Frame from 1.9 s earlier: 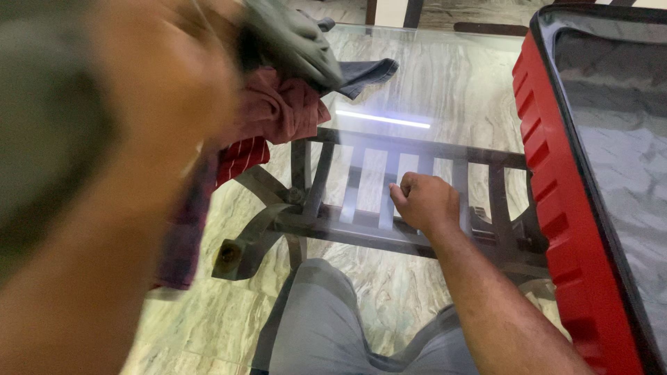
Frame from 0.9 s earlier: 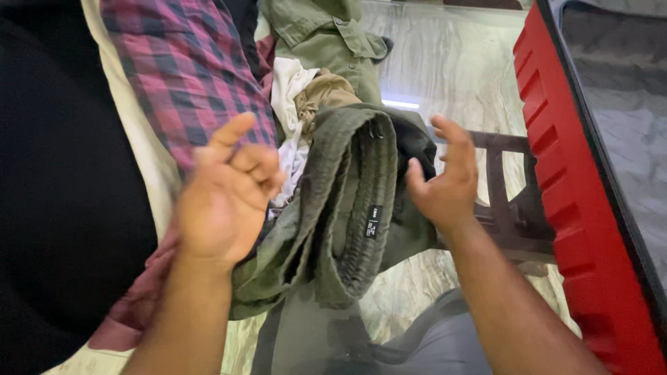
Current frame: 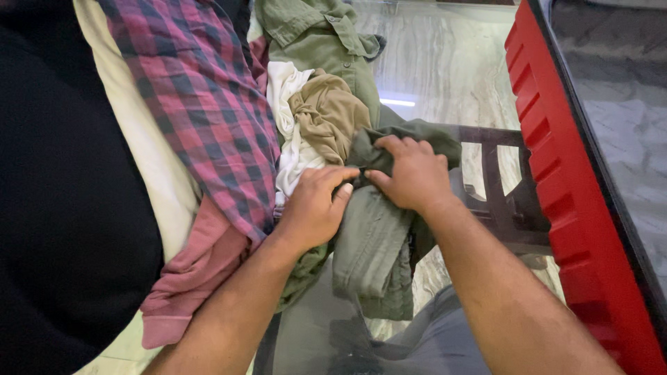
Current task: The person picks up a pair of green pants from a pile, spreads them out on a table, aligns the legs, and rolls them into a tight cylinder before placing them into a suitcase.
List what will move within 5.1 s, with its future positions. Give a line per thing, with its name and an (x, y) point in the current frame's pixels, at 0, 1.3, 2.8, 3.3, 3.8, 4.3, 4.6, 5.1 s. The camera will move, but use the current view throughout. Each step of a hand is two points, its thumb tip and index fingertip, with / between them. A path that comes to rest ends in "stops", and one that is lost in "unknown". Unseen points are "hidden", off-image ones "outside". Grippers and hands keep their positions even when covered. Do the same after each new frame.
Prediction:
dark green cargo pants: (384, 214) (415, 192) (361, 149) (405, 142) (387, 150) stops
left hand: (351, 194)/(357, 175) (391, 146)/(398, 131) (364, 145)/(385, 125) (370, 166)/(375, 152) (266, 105)/(318, 96) (248, 108)/(270, 94) (254, 106)/(265, 86) (333, 151)/(349, 138)
right hand: (369, 175)/(383, 142) (422, 160)/(447, 125) (496, 116)/(471, 77) (472, 129)/(476, 118) (510, 146)/(497, 124) (534, 128)/(512, 119) (544, 128)/(525, 118) (414, 157)/(410, 134)

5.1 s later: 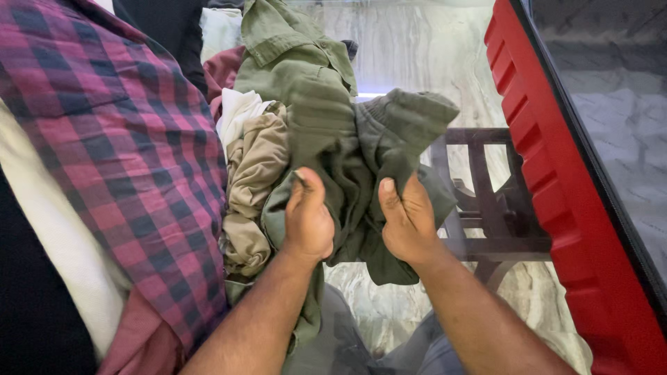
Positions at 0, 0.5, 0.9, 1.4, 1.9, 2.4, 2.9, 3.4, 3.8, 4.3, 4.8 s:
dark green cargo pants: (360, 177) (365, 163) (361, 171) (349, 170) (391, 101) (382, 94) (420, 111) (420, 119) (413, 120) (433, 133) (404, 173)
light green button shirt: (287, 65) (287, 65) (287, 65) (287, 65) (287, 65) (287, 65) (362, 152) (302, 142) (316, 103) stops
left hand: (301, 178)/(320, 158) (376, 196)/(346, 157) (314, 177)/(334, 144) outside unknown
right hand: (388, 181)/(383, 155) (366, 206)/(358, 183) (429, 169)/(427, 130) (442, 204)/(391, 157) (482, 178)/(430, 131) (398, 168)/(417, 132) (451, 159)/(442, 146) (458, 161)/(445, 142) (475, 151)/(451, 131) (511, 149)/(474, 120) (420, 152)/(420, 144)

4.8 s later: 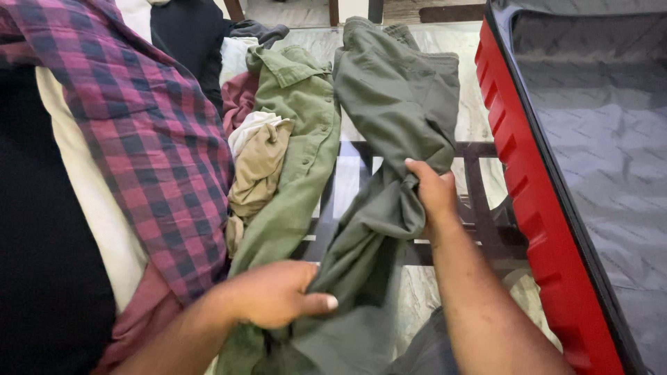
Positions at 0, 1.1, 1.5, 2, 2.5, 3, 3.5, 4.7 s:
dark green cargo pants: (396, 177) (375, 161) (374, 158) (380, 174) (384, 181) (389, 187) (377, 193) (375, 189)
left hand: (333, 298)/(316, 292) (266, 155)/(291, 160) (201, 51)/(200, 40) (377, 290)/(367, 249) (348, 206)/(345, 194) (401, 184)/(424, 200) (364, 209)/(381, 217) (278, 209)/(214, 167)
right hand: (412, 160)/(414, 154) (382, 223)/(386, 187) (398, 221)/(382, 195) (398, 217)/(443, 206) (433, 158)/(407, 163) (431, 159)/(405, 167) (455, 170)/(428, 169) (397, 137)/(405, 147)

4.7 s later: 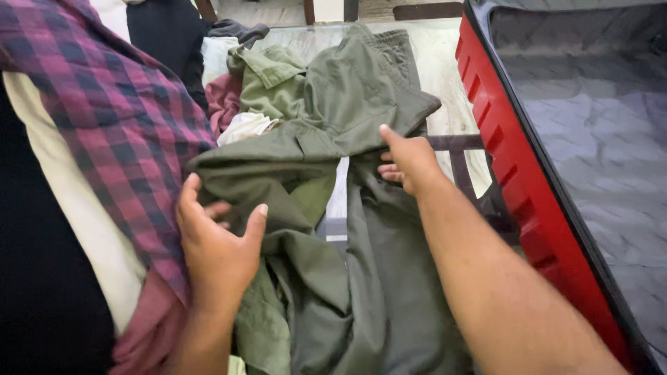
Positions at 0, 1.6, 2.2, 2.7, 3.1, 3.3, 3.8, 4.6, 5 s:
dark green cargo pants: (365, 182) (386, 135) (379, 165) (418, 202) (422, 199) (421, 207) (424, 216) (398, 203) (368, 208)
left hand: (269, 210)/(198, 171) (316, 244)/(295, 215) (311, 202)/(317, 213) (518, 163)/(503, 158) (386, 274)/(361, 231) (382, 314)/(367, 312) (386, 332)/(400, 330) outside/(418, 362) (299, 361)/(318, 336)
right hand: (384, 128)/(392, 139) outside (403, 143)/(415, 132) (422, 256)/(437, 232) (458, 266)/(456, 226) (434, 296)/(418, 257) (508, 298)/(513, 240) (443, 337)/(447, 268) (438, 228)/(444, 219)

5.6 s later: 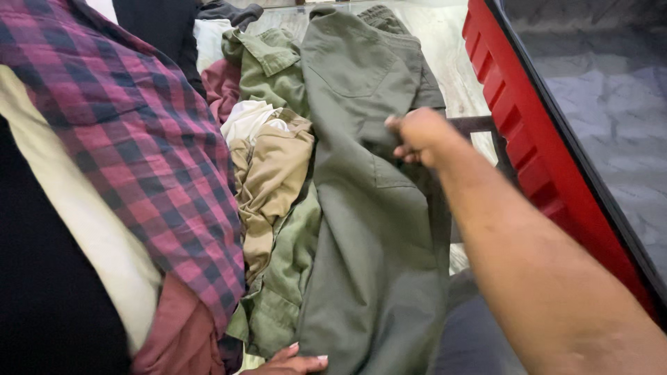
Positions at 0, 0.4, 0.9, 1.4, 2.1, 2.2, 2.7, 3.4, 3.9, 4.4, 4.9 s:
dark green cargo pants: (375, 193) (391, 193) (385, 193) (404, 195) (403, 166) (406, 163) (406, 145) (396, 136) (390, 161) (381, 164) (390, 166)
left hand: outside/(307, 374) outside outside/(317, 371) (386, 326)/(393, 322) (390, 177)/(384, 152) (389, 178)/(381, 154) (387, 178)/(378, 155) (402, 198)/(381, 151) (369, 167)/(345, 138) (354, 156)/(330, 135) (343, 139)/(334, 135)
right hand: (393, 115)/(405, 119) (440, 129)/(463, 122) (400, 158)/(418, 113) (386, 204)/(386, 172) (408, 74)/(431, 84) (408, 78)/(430, 94) (426, 37)/(436, 22) (382, 90)/(396, 65) (378, 159)/(395, 127) (378, 112)/(398, 94) (391, 188)/(398, 152)

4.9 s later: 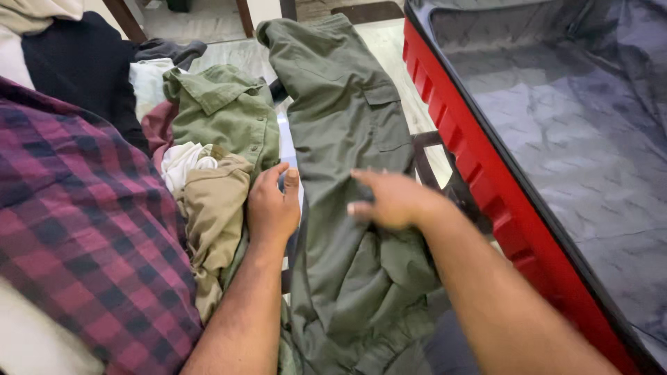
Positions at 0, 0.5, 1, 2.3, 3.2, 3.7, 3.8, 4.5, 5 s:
dark green cargo pants: (349, 187) (364, 190) (400, 225) (374, 227) (367, 245) (370, 239) (370, 239) (362, 217) (359, 263)
left hand: (295, 168)/(286, 162) (407, 316)/(383, 304) outside (325, 229)/(292, 205) outside/(288, 274) outside/(335, 329) outside/(365, 373) outside/(367, 369) outside/(355, 356)
right hand: (352, 211)/(356, 172) (419, 247)/(432, 213) (485, 175)/(511, 163) (438, 368)/(433, 295) outside/(411, 347) outside/(422, 333) outside/(408, 374) (467, 355)/(452, 315) outside/(383, 356)

